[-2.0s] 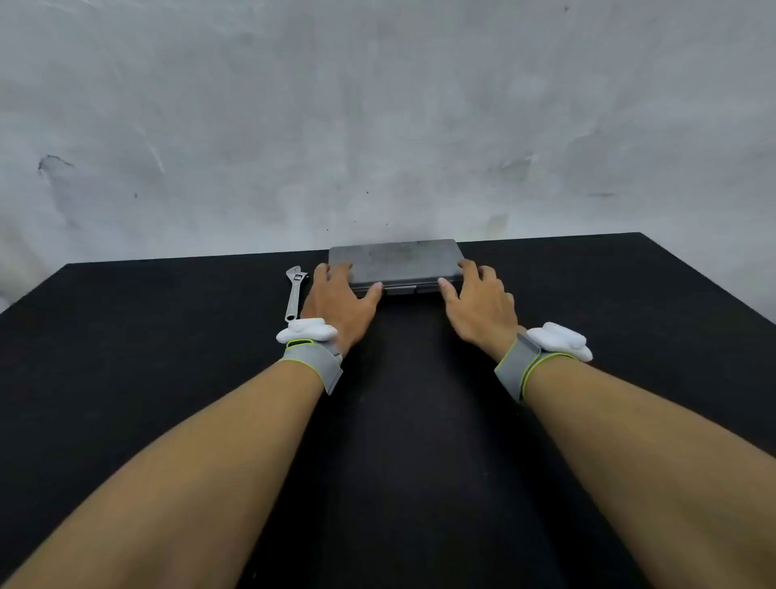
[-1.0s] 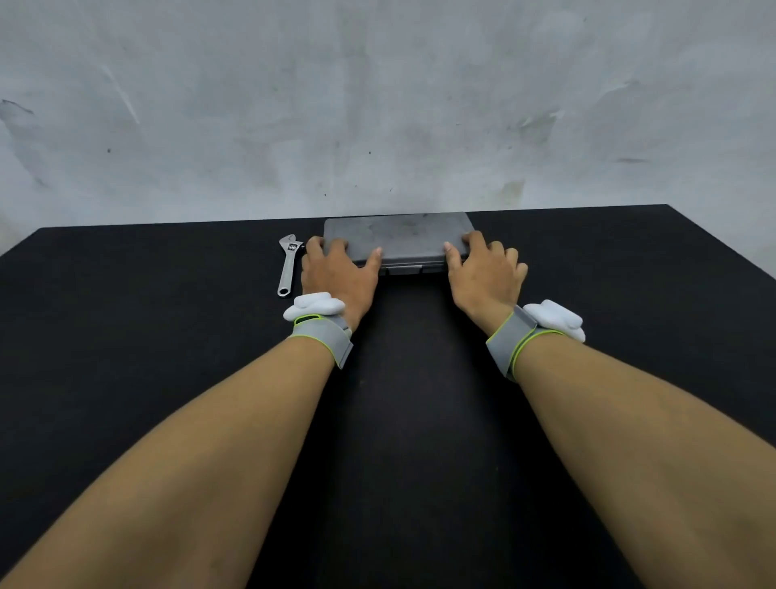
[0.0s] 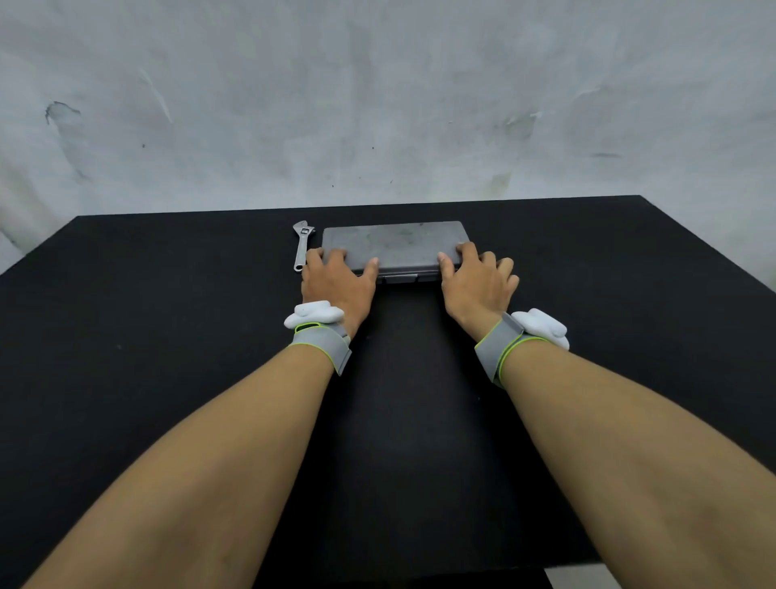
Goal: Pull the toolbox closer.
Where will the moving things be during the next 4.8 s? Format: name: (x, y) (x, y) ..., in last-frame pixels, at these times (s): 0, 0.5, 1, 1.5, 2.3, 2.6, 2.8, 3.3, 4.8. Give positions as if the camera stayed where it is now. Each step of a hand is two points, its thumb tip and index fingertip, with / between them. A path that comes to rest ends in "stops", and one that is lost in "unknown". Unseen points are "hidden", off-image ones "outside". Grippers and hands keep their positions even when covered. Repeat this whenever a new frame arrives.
gray plastic toolbox: (396, 251) (393, 266) (394, 280) (394, 292) (397, 322) (397, 333) (398, 341) (402, 357) (411, 386)
left hand: (374, 257)/(344, 254) (370, 274)/(339, 269) (368, 289)/(336, 283) (366, 304)/(333, 296) (366, 335)/(328, 326) (367, 348)/(328, 336) (366, 356)/(326, 344) (370, 374)/(328, 360) (372, 408)/(331, 394)
right hand: (446, 253)/(463, 252) (447, 269)/(464, 265) (451, 284)/(468, 280) (452, 297)/(469, 293) (460, 327)/(478, 318) (462, 340)/(482, 329) (465, 348)/(485, 336) (472, 364)/(493, 352) (487, 399)/(508, 383)

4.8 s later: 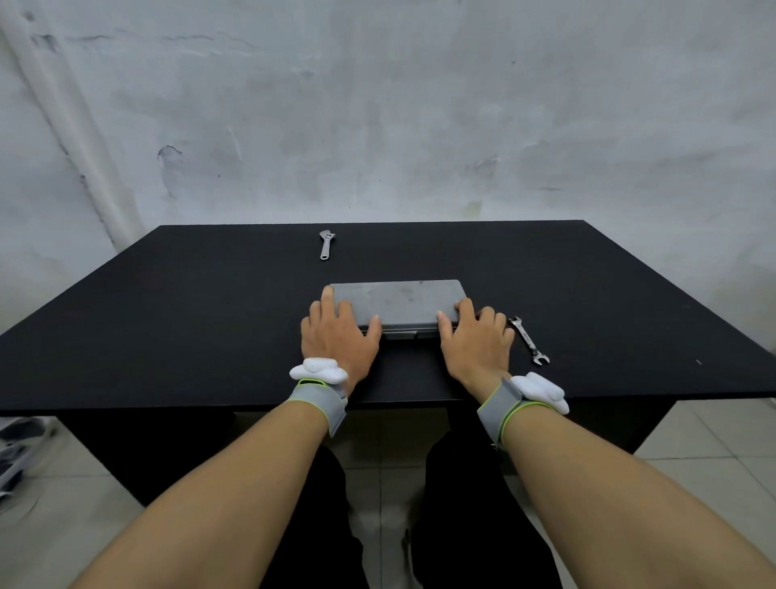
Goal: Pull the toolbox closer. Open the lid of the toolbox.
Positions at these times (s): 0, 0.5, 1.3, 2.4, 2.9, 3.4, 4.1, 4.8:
gray plastic toolbox: (398, 308) (396, 308) (402, 305) (406, 302) (406, 303) (400, 307) (403, 292) (404, 286)
left hand: (372, 317)/(347, 315) (378, 318)/(375, 308) (384, 321)/(378, 308) (388, 323)/(375, 295) (389, 329)/(377, 298) (384, 290)/(376, 280) (369, 241)/(340, 225) (365, 259)/(342, 257)
right hand: (444, 314)/(461, 312) (443, 316)/(454, 317) (404, 337)/(402, 308) (409, 312)/(406, 282) (411, 310)/(404, 295) (415, 284)/(410, 278) (448, 237)/(454, 248) (452, 221)/(465, 210)

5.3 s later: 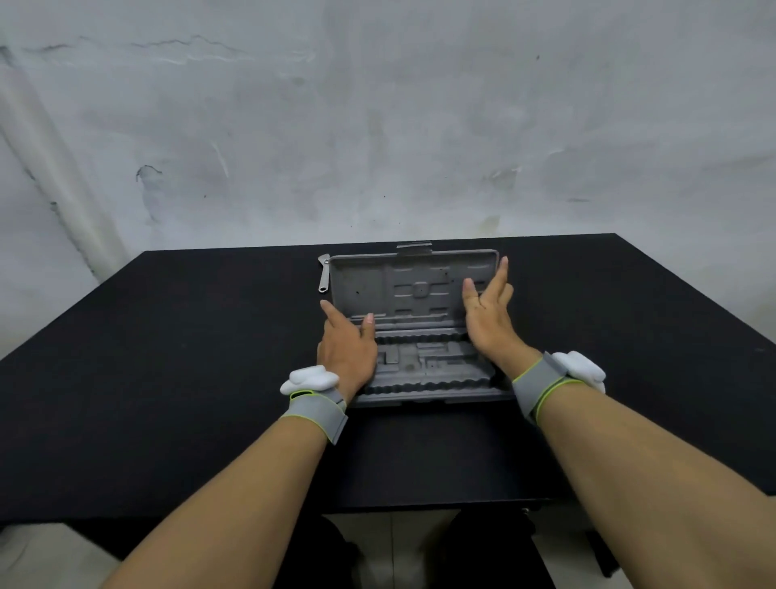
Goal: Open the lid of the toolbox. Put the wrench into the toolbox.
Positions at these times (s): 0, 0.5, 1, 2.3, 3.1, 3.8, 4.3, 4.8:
silver open-end wrench: hidden hidden hidden hidden hidden hidden (474, 348) (441, 367)
left hand: (369, 314)/(319, 298) (374, 321)/(327, 304) (380, 325)/(349, 316) (384, 332)/(358, 340) stops
right hand: (465, 278)/(504, 255) (452, 317)/(492, 287) (450, 319)/(476, 302) (480, 324)/(484, 329) (542, 372)/(559, 365) (557, 368)/(545, 340) (449, 347)/(448, 349) (414, 364)/(411, 358)

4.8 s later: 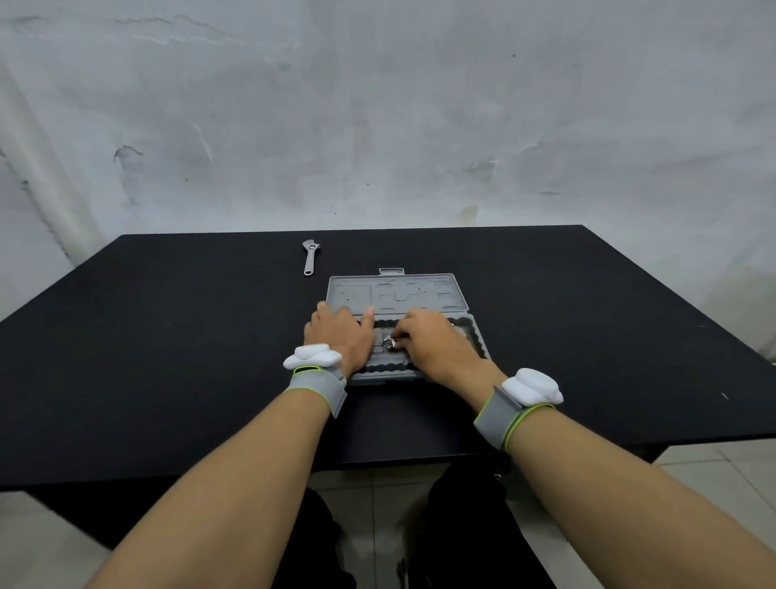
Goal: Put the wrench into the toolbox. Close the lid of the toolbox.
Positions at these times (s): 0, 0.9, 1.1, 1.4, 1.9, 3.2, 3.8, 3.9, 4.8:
left hand: (367, 307)/(343, 321) (366, 308)/(343, 322) (367, 308)/(344, 322) (366, 308)/(344, 322) (366, 307)/(343, 320) (372, 296)/(335, 289) (359, 290)/(317, 278) (359, 289)/(318, 278) (329, 258)/(323, 287)
right hand: (396, 339)/(393, 334) (403, 344)/(394, 338) (403, 343)/(395, 340) (406, 346)/(394, 337) (402, 346)/(389, 340) (432, 297)/(452, 306) (433, 294)/(463, 283) (435, 293)/(470, 278) (471, 267)/(474, 290)

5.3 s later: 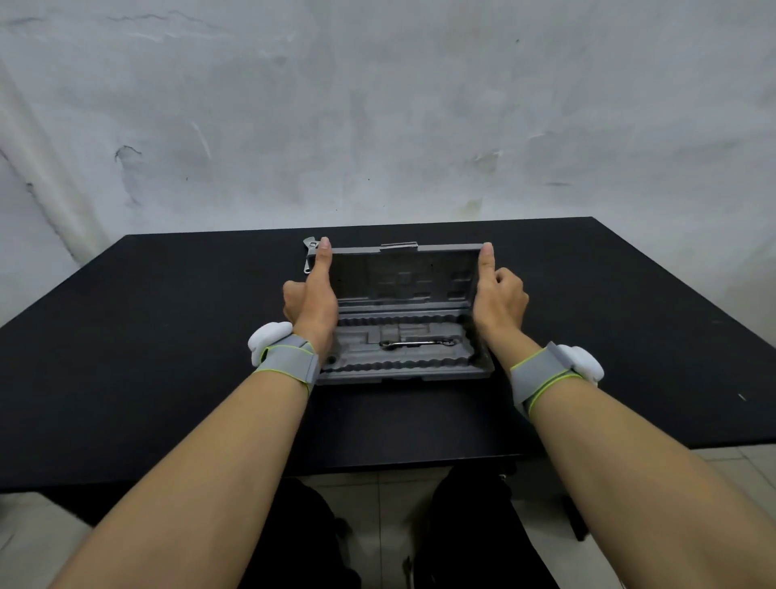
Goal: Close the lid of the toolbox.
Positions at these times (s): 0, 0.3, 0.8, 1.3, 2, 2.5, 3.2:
left hand: (322, 239)/(314, 282) (327, 247)/(322, 277) (332, 265)/(338, 275) (333, 294)/(331, 284) (340, 329)/(334, 303) (355, 332)/(351, 305) (397, 342)/(364, 315)
right hand: (488, 247)/(487, 293) (480, 249)/(480, 282) (479, 265)/(470, 287) (469, 283)/(468, 283) (458, 311)/(457, 304) (450, 318)/(456, 310) (415, 346)/(436, 308)

